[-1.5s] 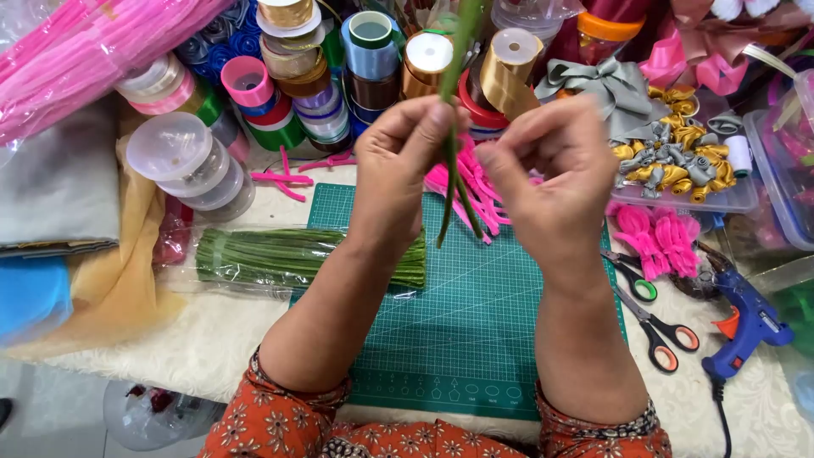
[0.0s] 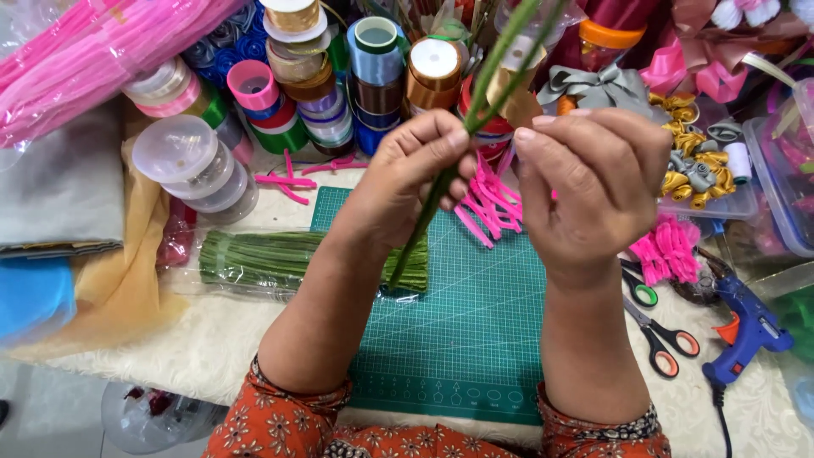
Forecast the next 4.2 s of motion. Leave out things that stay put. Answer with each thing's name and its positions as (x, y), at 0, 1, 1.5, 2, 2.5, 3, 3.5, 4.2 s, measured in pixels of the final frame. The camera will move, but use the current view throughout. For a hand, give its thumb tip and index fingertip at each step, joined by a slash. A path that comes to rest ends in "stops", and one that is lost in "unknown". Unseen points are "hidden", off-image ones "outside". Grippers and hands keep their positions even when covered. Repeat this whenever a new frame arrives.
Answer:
green pipe cleaner strands: (468, 130) (527, 219) (529, 256) (503, 217) (493, 215) (490, 227) (488, 226) (476, 150)
left hand: (466, 137)/(465, 147) (523, 214)/(518, 221) (523, 259)/(521, 265) (498, 223)/(500, 228) (485, 203)/(491, 223) (485, 227)/(491, 241) (484, 231)/(491, 234) (466, 156)/(468, 168)
right hand: (523, 128)/(521, 132) (531, 201)/(529, 198) (543, 259)/(535, 248) (507, 209)/(506, 214) (504, 203)/(496, 210) (495, 216)/(482, 217) (489, 221)/(478, 218) (474, 154)/(472, 167)

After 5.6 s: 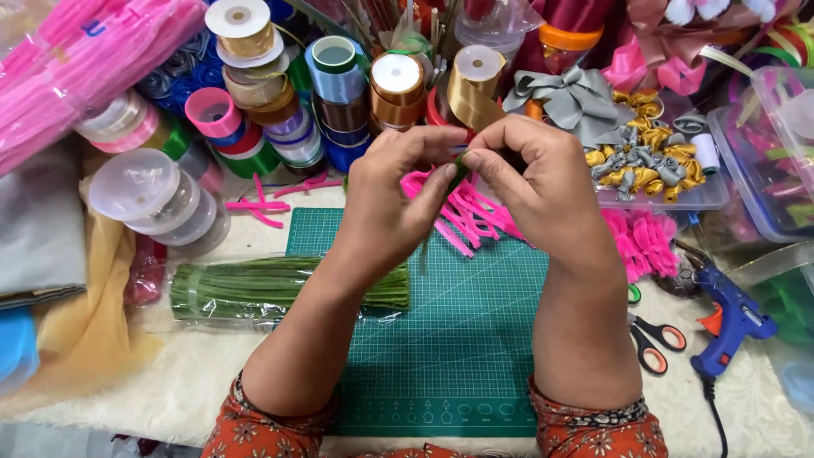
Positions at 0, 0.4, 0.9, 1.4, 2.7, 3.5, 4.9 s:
green pipe cleaner strands: (457, 172) (446, 195) (435, 178) (384, 150) (423, 171) (402, 152) (405, 144)
left hand: (453, 171)/(463, 138) (454, 177)/(457, 156) (446, 151)/(445, 150) (335, 94)/(341, 97) (386, 114)/(401, 122) (360, 104)/(367, 109) (386, 106)/(388, 105)
right hand: (467, 151)/(470, 163) (445, 149)/(457, 161) (453, 161)/(450, 167) (421, 165)/(422, 176) (421, 161)/(417, 166) (420, 145)/(426, 134) (401, 154)/(415, 153)

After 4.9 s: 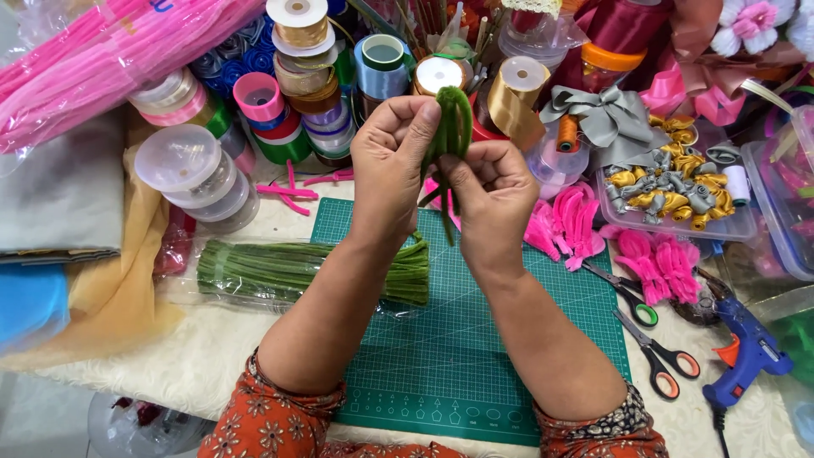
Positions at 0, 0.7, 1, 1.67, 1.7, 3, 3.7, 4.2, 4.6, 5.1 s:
green pipe cleaner strands: (448, 142) (461, 132) (470, 131) (448, 140) (448, 142) (464, 125) (453, 118) (452, 156) (468, 150) (442, 144)
left hand: (436, 104)/(436, 103) (438, 115)/(435, 105) (453, 119)/(453, 117) (410, 106)/(413, 106) (415, 109)/(417, 110) (471, 122)/(453, 92) (467, 130)/(453, 105) (430, 122)/(423, 97) (431, 121)/(430, 118) (437, 126)/(434, 126)
right hand: (443, 152)/(456, 152) (464, 152)/(472, 149) (455, 151)/(456, 160) (466, 149)/(476, 127) (470, 148)/(478, 121) (468, 143)/(486, 118) (445, 150)/(463, 136) (462, 179)/(469, 152) (461, 157)/(461, 122) (440, 154)/(445, 102)

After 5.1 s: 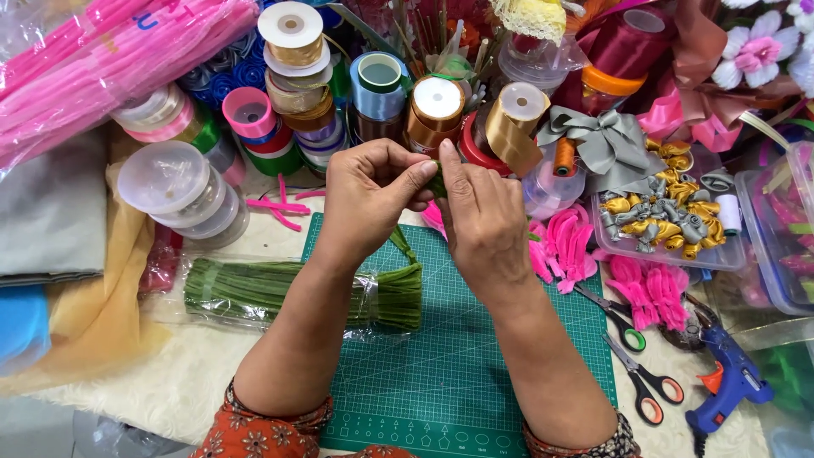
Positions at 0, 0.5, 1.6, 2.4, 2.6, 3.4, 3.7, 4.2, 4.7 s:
green pipe cleaner strands: (439, 182) (442, 190) (443, 174) (454, 165) (457, 166) (447, 165) (444, 161) (437, 159) (479, 191)
left hand: (434, 163)/(431, 160) (448, 169)/(443, 168) (413, 140)/(409, 114) (461, 166)/(461, 163) (461, 167)/(461, 159) (442, 171)/(440, 157) (459, 168)/(449, 137) (447, 160)/(439, 125) (488, 198)/(494, 180)
right hand: (437, 195)/(443, 142) (434, 192)/(448, 141) (452, 193)/(450, 163) (462, 183)/(452, 172) (459, 186)/(455, 180) (454, 183)/(459, 173) (447, 182)/(450, 180) (445, 186)/(445, 184) (498, 166)/(499, 164)

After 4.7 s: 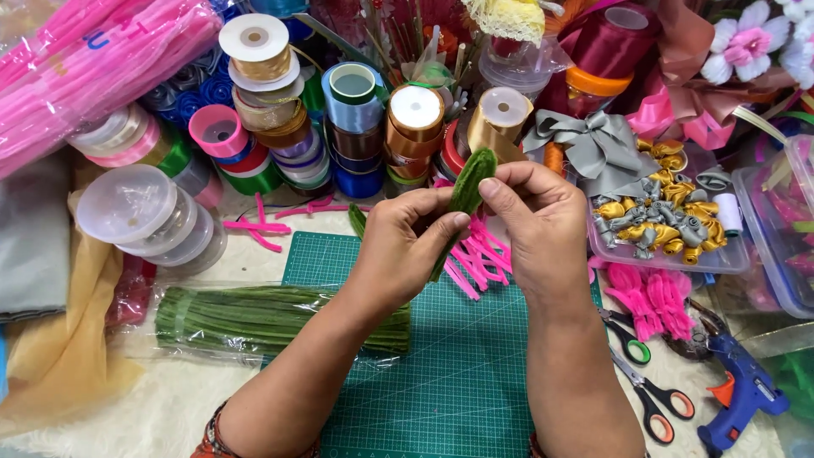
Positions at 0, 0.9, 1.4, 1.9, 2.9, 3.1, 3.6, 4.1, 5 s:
green pipe cleaner strands: (463, 204) (486, 236) (486, 235) (500, 231) (486, 191) (484, 188) (504, 182) (519, 182) (497, 187)
left hand: (472, 211)/(478, 192) (480, 253)/(487, 235) (488, 254)/(493, 237) (487, 245)/(474, 278) (468, 213)/(469, 240) (467, 209)/(470, 230) (461, 207)/(471, 221) (461, 216)/(488, 223) (454, 228)/(457, 221)
right hand: (481, 177)/(483, 174) (525, 208)/(509, 200) (527, 199)/(516, 201) (571, 178)/(557, 180) (492, 206)/(479, 184) (480, 200)/(472, 184) (487, 187)/(492, 190) (504, 180)/(512, 188) (478, 194)/(489, 202)

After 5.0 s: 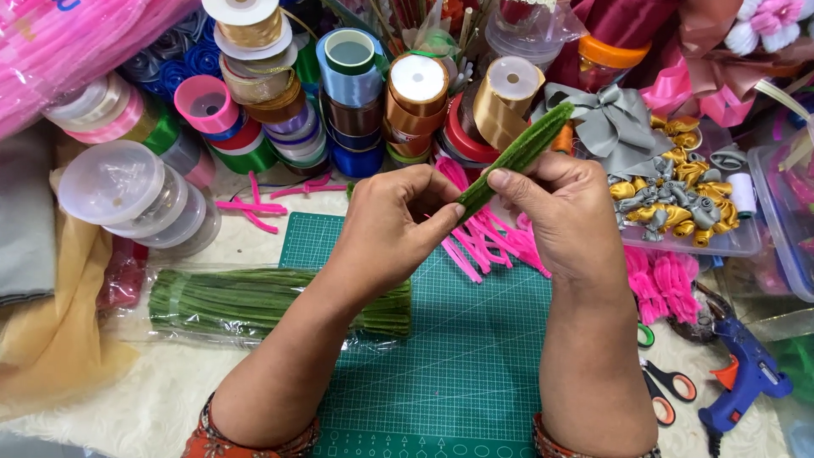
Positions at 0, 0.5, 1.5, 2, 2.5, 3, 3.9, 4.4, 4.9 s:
green pipe cleaner strands: (505, 165) (515, 162) (514, 164) (543, 154) (537, 146) (515, 130) (436, 196) (426, 215) (403, 176)
left hand: (458, 209)/(462, 201) (470, 208)/(481, 196) (470, 220)/(475, 220) (485, 206)/(485, 242) (480, 203)/(480, 243) (468, 194)/(469, 235) (444, 206)/(444, 174) (420, 170)/(424, 169) (376, 124)/(383, 125)
right hand: (484, 172)/(496, 181) (495, 164)/(506, 178) (495, 164)/(508, 182) (521, 157)/(529, 171) (513, 161)/(520, 162) (462, 180)/(468, 188) (424, 250)/(448, 262) (430, 254)/(445, 270) (417, 215)/(419, 223)

